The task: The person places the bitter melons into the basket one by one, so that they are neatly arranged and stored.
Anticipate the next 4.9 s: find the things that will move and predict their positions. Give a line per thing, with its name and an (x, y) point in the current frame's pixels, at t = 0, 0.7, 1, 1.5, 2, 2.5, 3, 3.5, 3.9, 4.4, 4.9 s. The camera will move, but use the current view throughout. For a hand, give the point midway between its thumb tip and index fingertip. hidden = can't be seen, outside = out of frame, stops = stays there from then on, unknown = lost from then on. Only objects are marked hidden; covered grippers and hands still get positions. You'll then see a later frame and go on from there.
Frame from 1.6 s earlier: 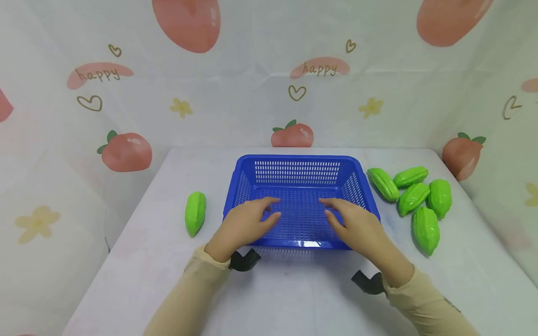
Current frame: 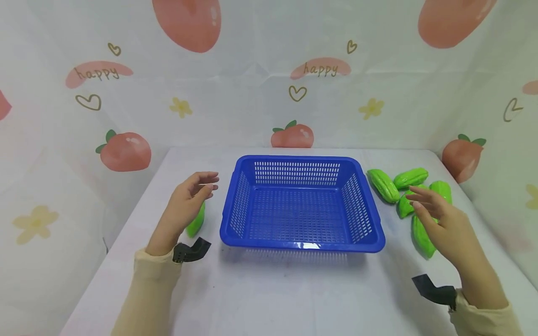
left hand: (212, 180) (215, 183) (219, 186) (223, 188) (226, 189) stops
right hand: (412, 197) (437, 203) (439, 208) (439, 214) (437, 217) (436, 219) (435, 222) stops

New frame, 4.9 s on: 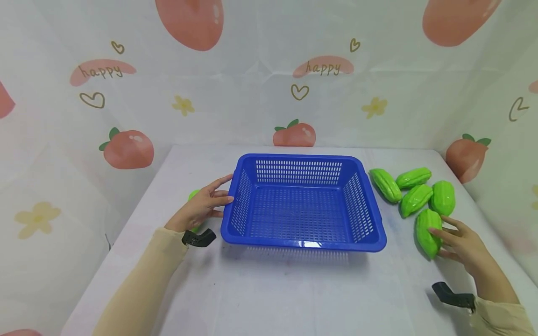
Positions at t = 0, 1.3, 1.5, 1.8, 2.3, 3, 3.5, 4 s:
green bitter melon: (429, 233) (410, 185) (392, 176) (360, 169) (316, 167) (281, 186) (273, 199) (269, 198)
right hand: (440, 223) (420, 175) (402, 165) (369, 156) (319, 155) (279, 175) (269, 188) (265, 188)

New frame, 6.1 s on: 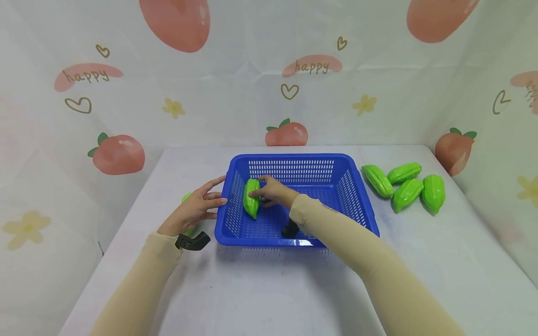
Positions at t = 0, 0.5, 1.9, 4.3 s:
right hand: (250, 188) (254, 186) (334, 127) (446, 185)

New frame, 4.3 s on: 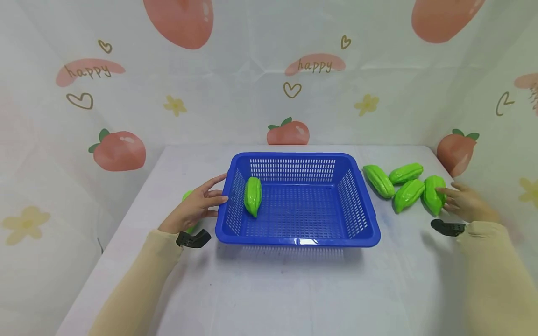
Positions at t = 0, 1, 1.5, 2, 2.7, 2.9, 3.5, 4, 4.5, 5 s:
green bitter melon: (435, 194) hidden hidden hidden (359, 156) (341, 158) (302, 172) (285, 184) (278, 196) (275, 198)

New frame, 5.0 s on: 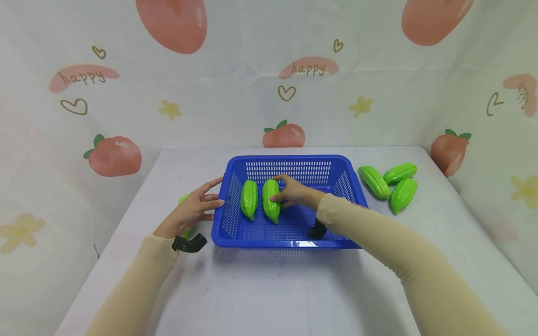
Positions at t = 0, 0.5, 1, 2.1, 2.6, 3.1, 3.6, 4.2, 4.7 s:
right hand: (269, 190) (266, 188) (264, 187) (264, 187) (264, 187) (264, 187) (271, 181) (291, 153) (352, 149)

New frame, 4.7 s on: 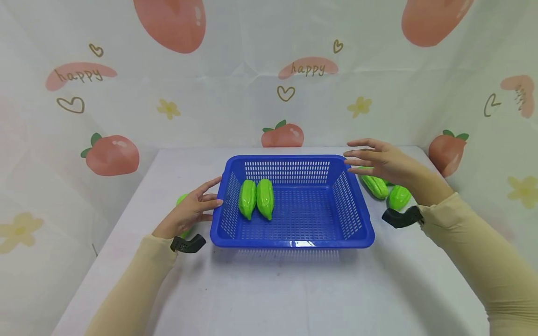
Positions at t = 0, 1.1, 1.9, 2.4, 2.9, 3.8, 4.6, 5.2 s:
green bitter melon: (399, 197) (399, 197) (399, 197) (401, 196) (404, 197) (396, 168) (339, 157) (299, 172)
right hand: (351, 149) (425, 182) (411, 184) (408, 186) (411, 187) (401, 154) (342, 144) (300, 160)

